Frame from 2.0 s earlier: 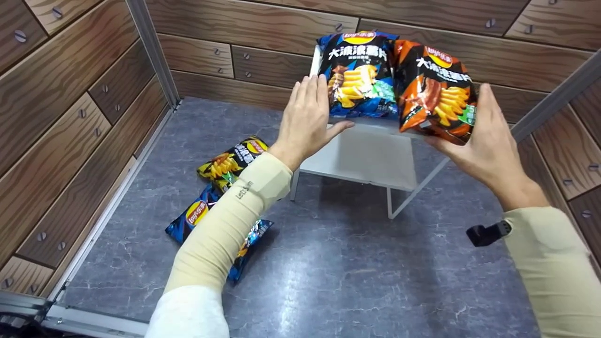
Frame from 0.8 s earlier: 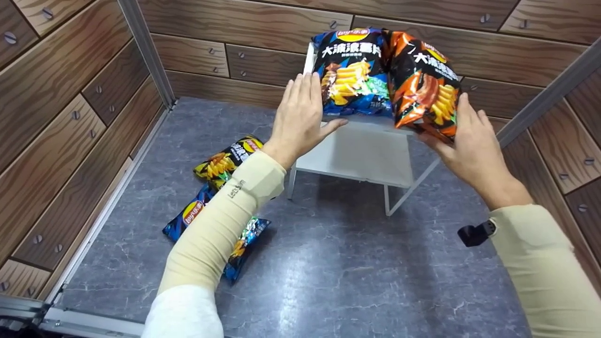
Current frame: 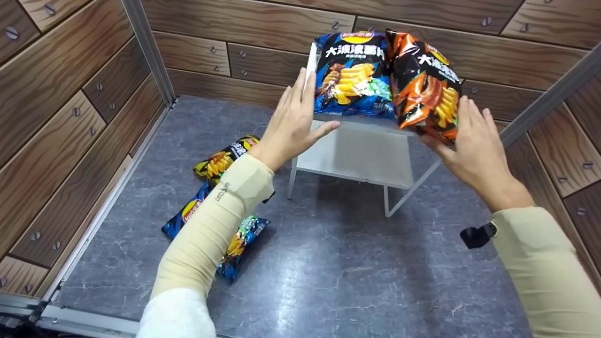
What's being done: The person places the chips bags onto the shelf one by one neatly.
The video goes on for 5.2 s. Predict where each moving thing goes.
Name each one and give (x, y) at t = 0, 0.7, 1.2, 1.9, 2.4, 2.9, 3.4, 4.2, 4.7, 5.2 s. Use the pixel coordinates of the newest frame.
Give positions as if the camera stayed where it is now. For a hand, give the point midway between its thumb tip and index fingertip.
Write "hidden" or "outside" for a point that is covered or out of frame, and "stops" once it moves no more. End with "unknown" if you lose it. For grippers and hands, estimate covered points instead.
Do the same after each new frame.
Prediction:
yellow and black chips bag: (226, 160) (226, 160) (243, 164) (245, 164) (254, 161) (257, 161) (257, 161) (256, 160) (257, 154) (258, 150)
left hand: (333, 105) (276, 124) (248, 160) (251, 174) (256, 174) (261, 177) (267, 181) (262, 171) (257, 168) (248, 162)

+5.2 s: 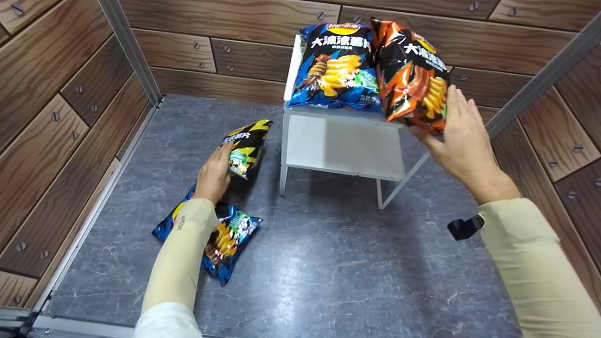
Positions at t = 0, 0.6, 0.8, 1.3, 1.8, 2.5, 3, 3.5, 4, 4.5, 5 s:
yellow and black chips bag: (243, 149) (233, 149) (230, 153) (227, 167) (231, 176) (262, 188) (278, 194) (303, 192) (321, 175) (321, 167) (325, 158)
left hand: (238, 160) (222, 161) (216, 165) (210, 177) (212, 184) (251, 192) (262, 192) (290, 193) (308, 177) (307, 171) (313, 165)

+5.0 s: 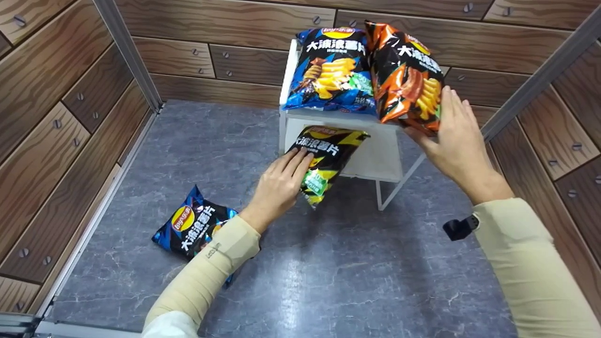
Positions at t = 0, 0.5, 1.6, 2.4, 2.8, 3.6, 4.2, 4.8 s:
yellow and black chips bag: (322, 161) (321, 154) (319, 149) stops
left hand: (311, 168) (318, 164) (336, 156) (337, 158) (334, 163) (288, 173) (261, 200) (256, 226)

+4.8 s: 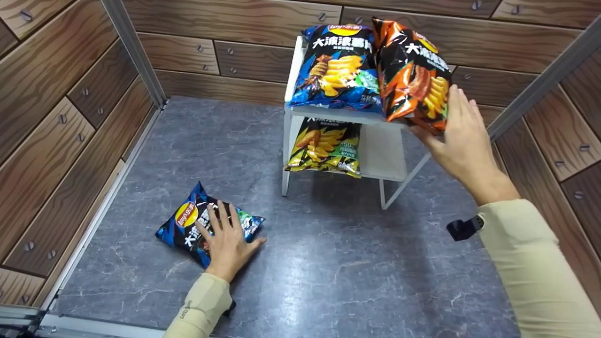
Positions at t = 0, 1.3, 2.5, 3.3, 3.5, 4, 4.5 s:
blue and black chips bag: (209, 228) (222, 219) (235, 213) (252, 214) (261, 218) (295, 219) (335, 205)
left hand: (259, 224) (256, 233) (238, 224) (246, 226) (258, 226) (296, 227) (330, 214)

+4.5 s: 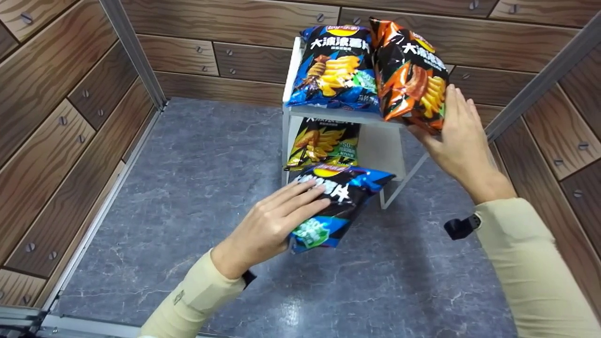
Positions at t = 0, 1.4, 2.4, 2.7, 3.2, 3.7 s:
blue and black chips bag: (333, 204) (374, 155) (377, 150) (378, 152) (375, 157) (376, 157)
left hand: (328, 213) (393, 163) (405, 146) (402, 152) (401, 172) (407, 169)

